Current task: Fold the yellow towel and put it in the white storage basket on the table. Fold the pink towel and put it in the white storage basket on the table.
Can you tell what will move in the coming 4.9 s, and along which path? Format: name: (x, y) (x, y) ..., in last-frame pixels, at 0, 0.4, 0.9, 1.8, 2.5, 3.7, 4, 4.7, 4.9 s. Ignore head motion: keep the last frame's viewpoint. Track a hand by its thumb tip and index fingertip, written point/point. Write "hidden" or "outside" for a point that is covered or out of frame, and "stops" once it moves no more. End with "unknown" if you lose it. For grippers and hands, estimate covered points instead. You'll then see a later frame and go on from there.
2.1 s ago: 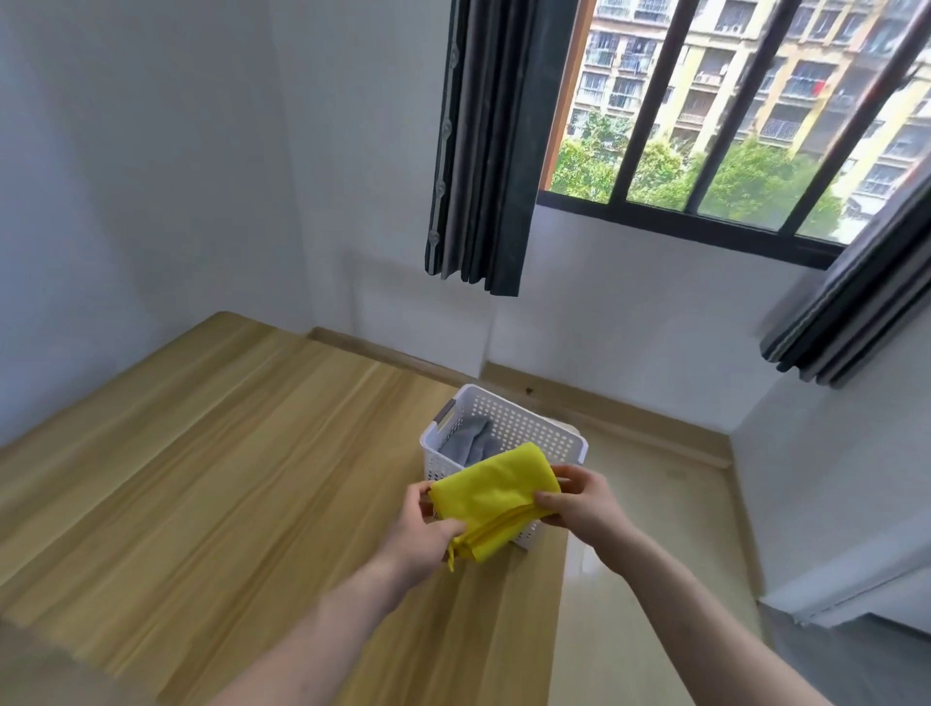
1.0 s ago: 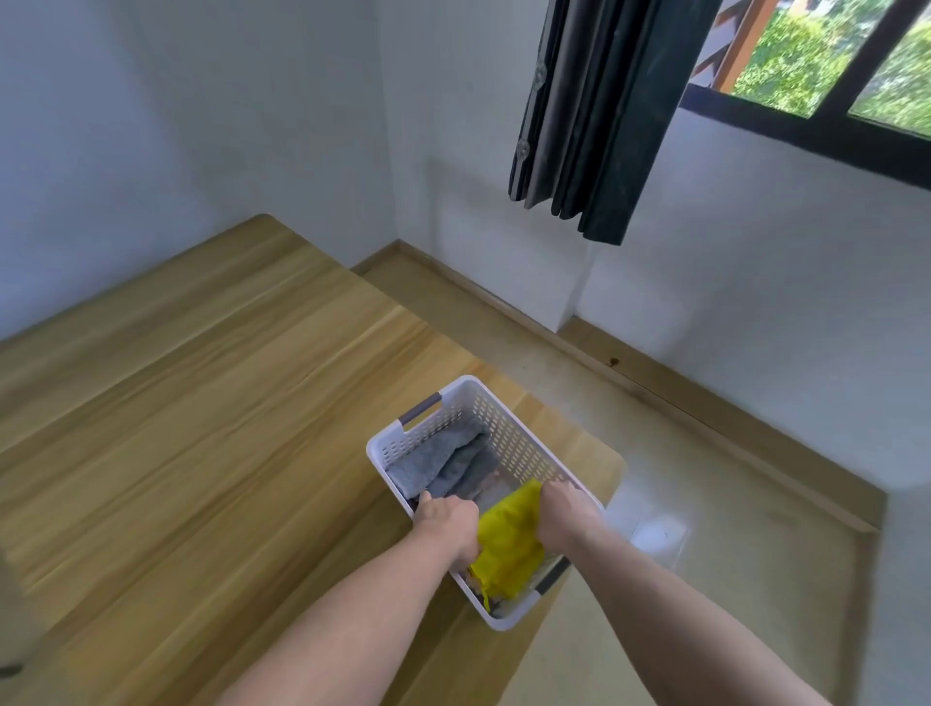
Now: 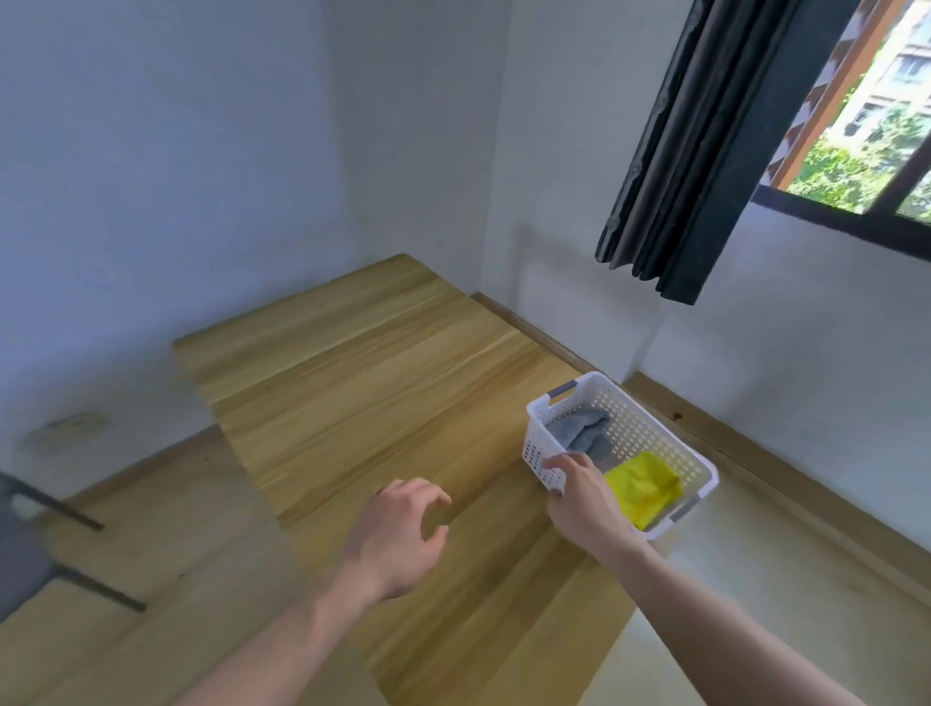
left hand: (451, 521)/(453, 501) outside outside outside outside outside outside outside outside
right hand: (564, 500)/(544, 466) (79, 654)/(74, 598) outside outside outside outside outside outside outside

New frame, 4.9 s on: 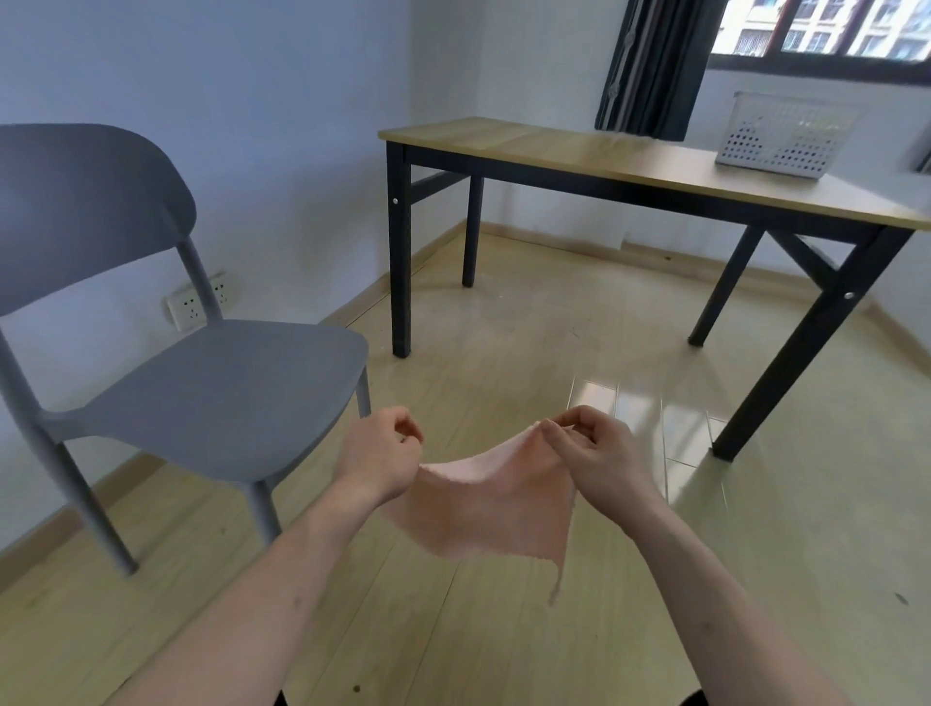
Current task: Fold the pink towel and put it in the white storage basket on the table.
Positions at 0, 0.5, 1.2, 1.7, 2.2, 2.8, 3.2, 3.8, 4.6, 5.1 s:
pink towel: (487, 505) (493, 531) (493, 531) (547, 522) (530, 649) (528, 663) (531, 662) (528, 664) (475, 652) (472, 665)
left hand: (406, 437)/(421, 438) (425, 463)/(423, 469) (432, 448)/(433, 449) (479, 491)/(475, 497) (478, 669)/(473, 671) (468, 620)/(464, 625) (465, 621)/(468, 592) (464, 679)/(472, 653) (407, 652)/(413, 638) (444, 631)/(432, 588)
right hand: (546, 420)/(550, 435) (584, 433)/(586, 453) (580, 477)/(572, 478) (634, 518)/(624, 515) (632, 698)/(622, 688) (601, 638)/(597, 633) (589, 630)/(595, 610) (594, 659)/(605, 661) (445, 642)/(446, 631) (503, 626)/(520, 610)

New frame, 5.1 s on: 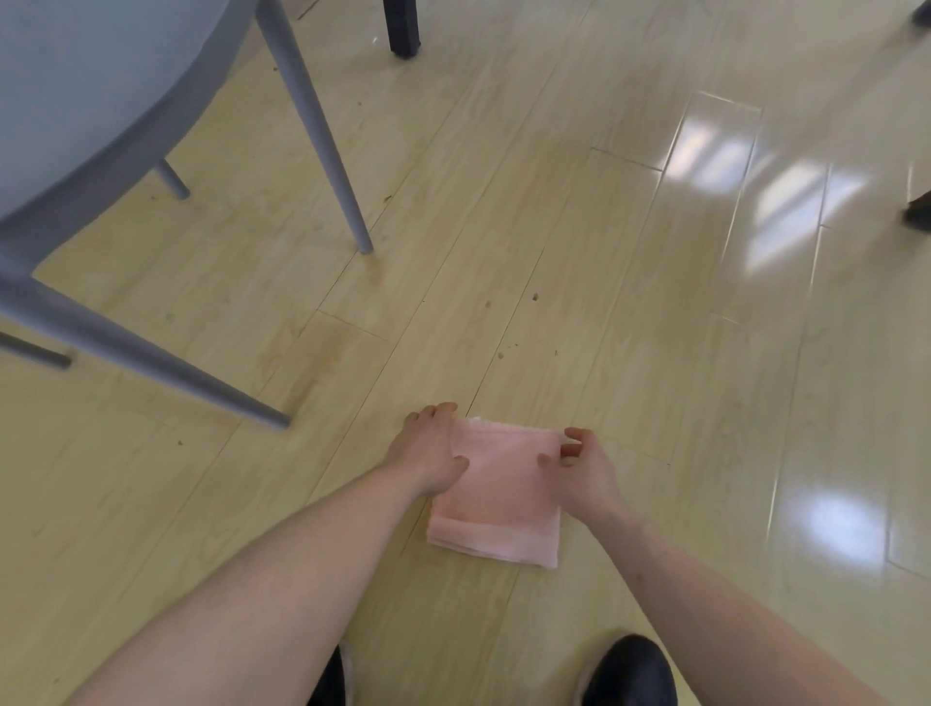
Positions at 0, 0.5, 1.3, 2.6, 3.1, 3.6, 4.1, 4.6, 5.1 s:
pink towel: (499, 492) (505, 501) (523, 499) (628, 119) outside (477, 64) hidden hidden hidden
left hand: (463, 457)/(449, 402) (473, 452)/(479, 442) (477, 475)/(466, 481) (395, 72)/(402, 130) outside (306, 63)/(318, 77) unknown
right hand: (544, 455)/(568, 433) (553, 462)/(552, 462) (560, 515)/(557, 516) outside/(862, 143) outside (650, 90)/(662, 71) unknown

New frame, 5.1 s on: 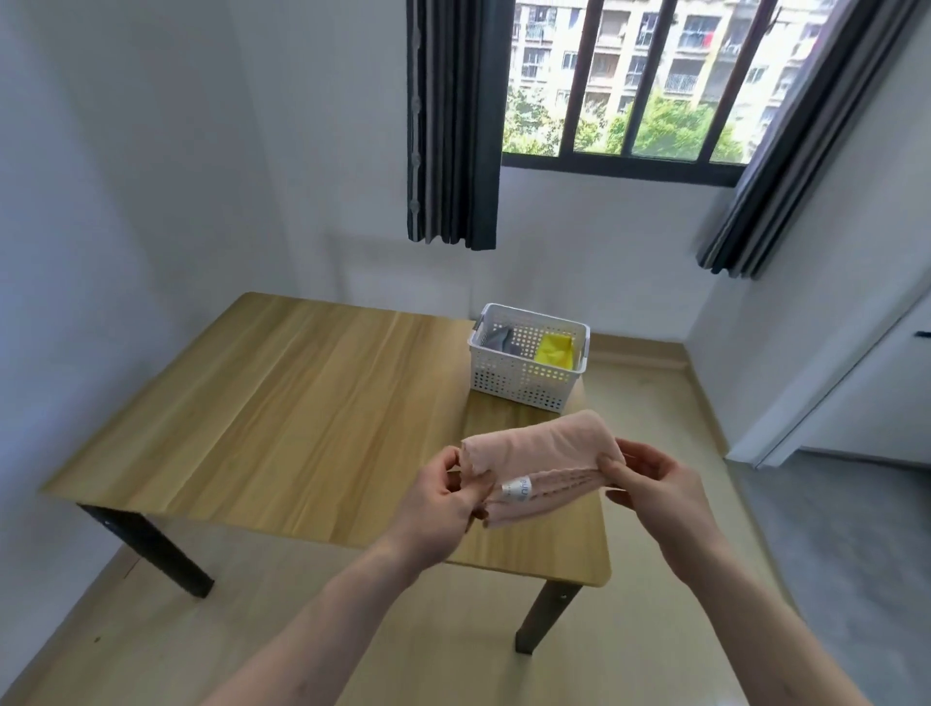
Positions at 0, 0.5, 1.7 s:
pink towel: (538, 464) (577, 362) (499, 322)
left hand: (490, 471)/(492, 466) (557, 375)/(550, 386) (501, 320)/(496, 328)
right hand: (599, 453)/(601, 441) (612, 345)/(608, 337) (511, 316)/(499, 314)

